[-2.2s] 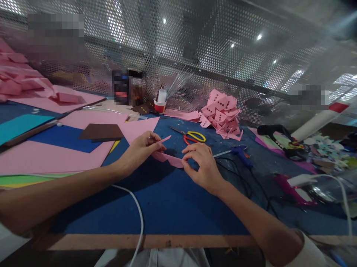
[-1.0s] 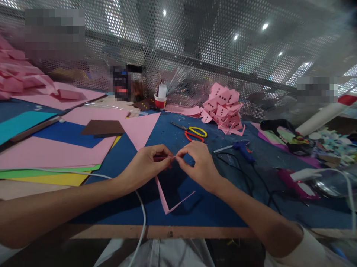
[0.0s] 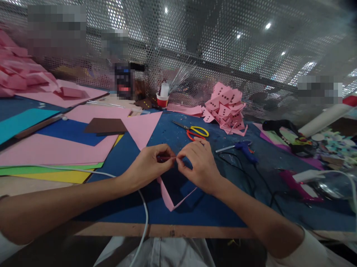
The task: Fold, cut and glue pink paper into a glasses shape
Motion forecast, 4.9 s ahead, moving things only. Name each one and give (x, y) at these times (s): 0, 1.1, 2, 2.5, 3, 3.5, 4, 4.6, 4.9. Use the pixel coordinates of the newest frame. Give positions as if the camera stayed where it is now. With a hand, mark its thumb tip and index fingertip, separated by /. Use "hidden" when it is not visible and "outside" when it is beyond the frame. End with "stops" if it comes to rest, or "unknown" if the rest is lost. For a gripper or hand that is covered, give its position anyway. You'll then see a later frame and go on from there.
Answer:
right hand: (181, 158)/(179, 160) (177, 160)/(177, 157) (178, 159)/(178, 159) (180, 157)/(179, 158) (180, 158)/(179, 160) (179, 156)/(179, 158) (179, 157)/(180, 160) (185, 150)/(179, 157) (181, 155)/(180, 157)

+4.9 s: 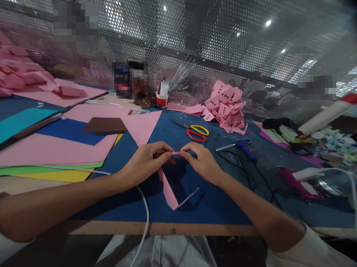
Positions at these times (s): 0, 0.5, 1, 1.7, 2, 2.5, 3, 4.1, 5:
pink paper glasses: (166, 185) (166, 182) (165, 165) (167, 157) (168, 155) (169, 153) (168, 154) (175, 150) (172, 144)
left hand: (172, 153)/(175, 155) (172, 151)/(174, 152) (167, 139)/(168, 137) (160, 134)/(164, 133) (161, 134)/(164, 130) (159, 134)/(162, 129) (158, 134)/(164, 130) (166, 141)/(167, 142) (161, 139)/(162, 139)
right hand: (181, 153)/(181, 155) (186, 148)/(180, 148) (176, 169)/(179, 165) (182, 160)/(184, 162) (183, 158)/(186, 160) (187, 153)/(189, 156) (186, 154)/(188, 156) (191, 148)/(191, 150) (244, 148)/(251, 147)

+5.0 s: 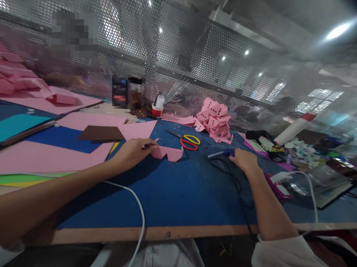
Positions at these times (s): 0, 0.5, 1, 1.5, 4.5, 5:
blue glue gun: (229, 153) (227, 140) (216, 138) (223, 148) (225, 151) (225, 151)
pointed pink paper sheet: (138, 131) (138, 131) (138, 131) (139, 130) (82, 121) (82, 121)
left hand: (157, 147)/(158, 147) (155, 147)/(156, 147) (155, 145)/(159, 139) (142, 144)/(142, 136) unknown
right hand: (231, 156)/(236, 155) (227, 144)/(226, 141) (217, 142)/(219, 137) (224, 150)/(228, 149) (209, 140)/(206, 138) (210, 139)/(206, 136)

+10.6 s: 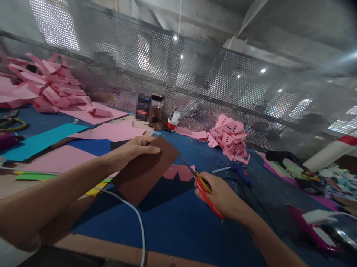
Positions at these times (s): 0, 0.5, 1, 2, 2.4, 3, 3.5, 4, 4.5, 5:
red and yellow scissors: (201, 184) (199, 186) (199, 185) (199, 185) (198, 185) (198, 185) (196, 185) (195, 187) (194, 188) (193, 189)
brown paper sheet: (146, 171) (147, 173) (146, 173) (146, 173) (146, 173) (145, 174) (144, 174) (142, 179) (143, 180) (143, 183)
left hand: (164, 150)/(168, 147) (165, 155)/(169, 152) (164, 155)/(169, 152) (164, 155)/(169, 153) (164, 155)/(169, 152) (165, 152)/(169, 152) (164, 153)/(168, 154) (165, 156)/(168, 159) (165, 159)/(168, 163) (165, 161)/(168, 166)
right hand: (198, 189)/(202, 190) (197, 192)/(201, 193) (196, 191)/(200, 193) (196, 191)/(202, 195) (197, 191)/(202, 195) (196, 190)/(199, 195) (194, 191)/(197, 193) (193, 193)/(195, 192) (193, 194)/(193, 191) (191, 195)/(191, 191)

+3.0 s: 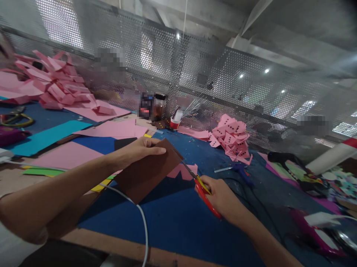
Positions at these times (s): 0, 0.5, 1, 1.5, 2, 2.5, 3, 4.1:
red and yellow scissors: (200, 184) (199, 185) (197, 186) (196, 187) stops
brown paper sheet: (149, 171) (148, 172) (147, 176) (147, 178) (147, 180) (148, 181) stops
left hand: (168, 151)/(172, 150) (168, 152)/(171, 153) (169, 155)/(171, 158) (169, 157)/(171, 162) (169, 160)/(171, 164) (170, 160)/(171, 165) (170, 160)/(170, 165) (170, 160)/(169, 168)
right hand: (198, 189)/(201, 194) (197, 190)/(200, 192) (196, 192)/(197, 191) (195, 192)/(195, 190) (193, 193)/(193, 190) (193, 193)/(194, 194) (194, 194)/(195, 196) (193, 193)/(191, 192)

